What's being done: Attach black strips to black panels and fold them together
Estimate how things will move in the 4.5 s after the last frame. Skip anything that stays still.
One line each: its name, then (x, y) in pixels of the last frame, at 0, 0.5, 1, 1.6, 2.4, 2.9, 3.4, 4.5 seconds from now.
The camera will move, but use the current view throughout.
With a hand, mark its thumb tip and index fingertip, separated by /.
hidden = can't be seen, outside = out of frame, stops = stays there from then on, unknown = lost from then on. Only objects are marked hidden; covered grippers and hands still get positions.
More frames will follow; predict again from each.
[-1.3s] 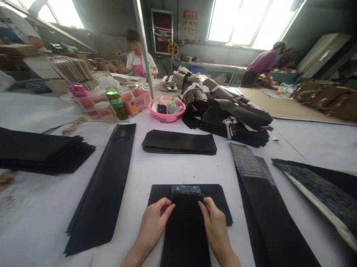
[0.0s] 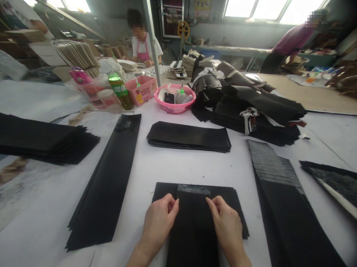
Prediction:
long black strip with glued end: (193, 230) (194, 229) (193, 228) (193, 228) (193, 229) (193, 231) (192, 233) (192, 242)
left hand: (177, 199)/(173, 213) (178, 199)/(173, 212) (178, 199)/(173, 213) (178, 199)/(173, 212) (177, 199)/(174, 211) (177, 200)/(174, 211) (176, 201)/(174, 205) (182, 196)/(186, 189)
right hand: (209, 199)/(212, 212) (209, 198)/(212, 211) (210, 198)/(213, 211) (209, 198)/(212, 211) (209, 197)/(212, 211) (209, 198)/(213, 211) (211, 199)/(215, 205) (201, 193)/(199, 191)

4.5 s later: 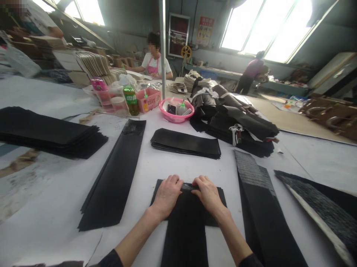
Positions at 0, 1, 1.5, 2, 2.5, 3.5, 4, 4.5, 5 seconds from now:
left hand: (180, 191)/(183, 185) (182, 191)/(187, 188) (182, 192)/(188, 186) (182, 192)/(189, 186) (182, 193)/(190, 187) (183, 194)/(192, 187) (182, 192)/(189, 187) (180, 191)/(185, 187) (177, 191)/(181, 186)
right hand: (195, 189)/(194, 187) (194, 191)/(189, 188) (195, 191)/(188, 189) (195, 191)/(192, 192) (197, 192)/(196, 193) (205, 194)/(199, 192) (203, 196)/(199, 192) (191, 191)/(185, 186) (191, 191)/(182, 187)

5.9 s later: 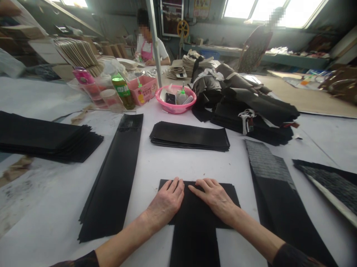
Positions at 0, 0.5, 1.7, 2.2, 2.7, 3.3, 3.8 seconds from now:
long black strip with glued end: (195, 226) (195, 228) (196, 247) (193, 261) (188, 258) outside (194, 266)
left hand: (179, 194)/(185, 185) (176, 194)/(183, 185) (189, 197)/(192, 194) (190, 208)/(190, 211) (182, 207)/(180, 209) (187, 220)/(192, 223) (185, 222)/(187, 218)
right hand: (202, 193)/(190, 187) (217, 196)/(204, 190) (199, 195)/(197, 196) (206, 208)/(198, 208) (226, 197)/(218, 194) (197, 215)/(199, 221) (203, 213)/(201, 218)

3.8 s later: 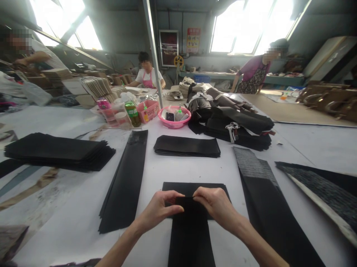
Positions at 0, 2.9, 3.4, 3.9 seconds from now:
long black strip with glued end: (190, 232) (259, 196) (253, 210) (215, 170)
left hand: (183, 203)/(184, 202) (198, 211)/(197, 192) (191, 207)/(183, 176) (164, 169)/(166, 166)

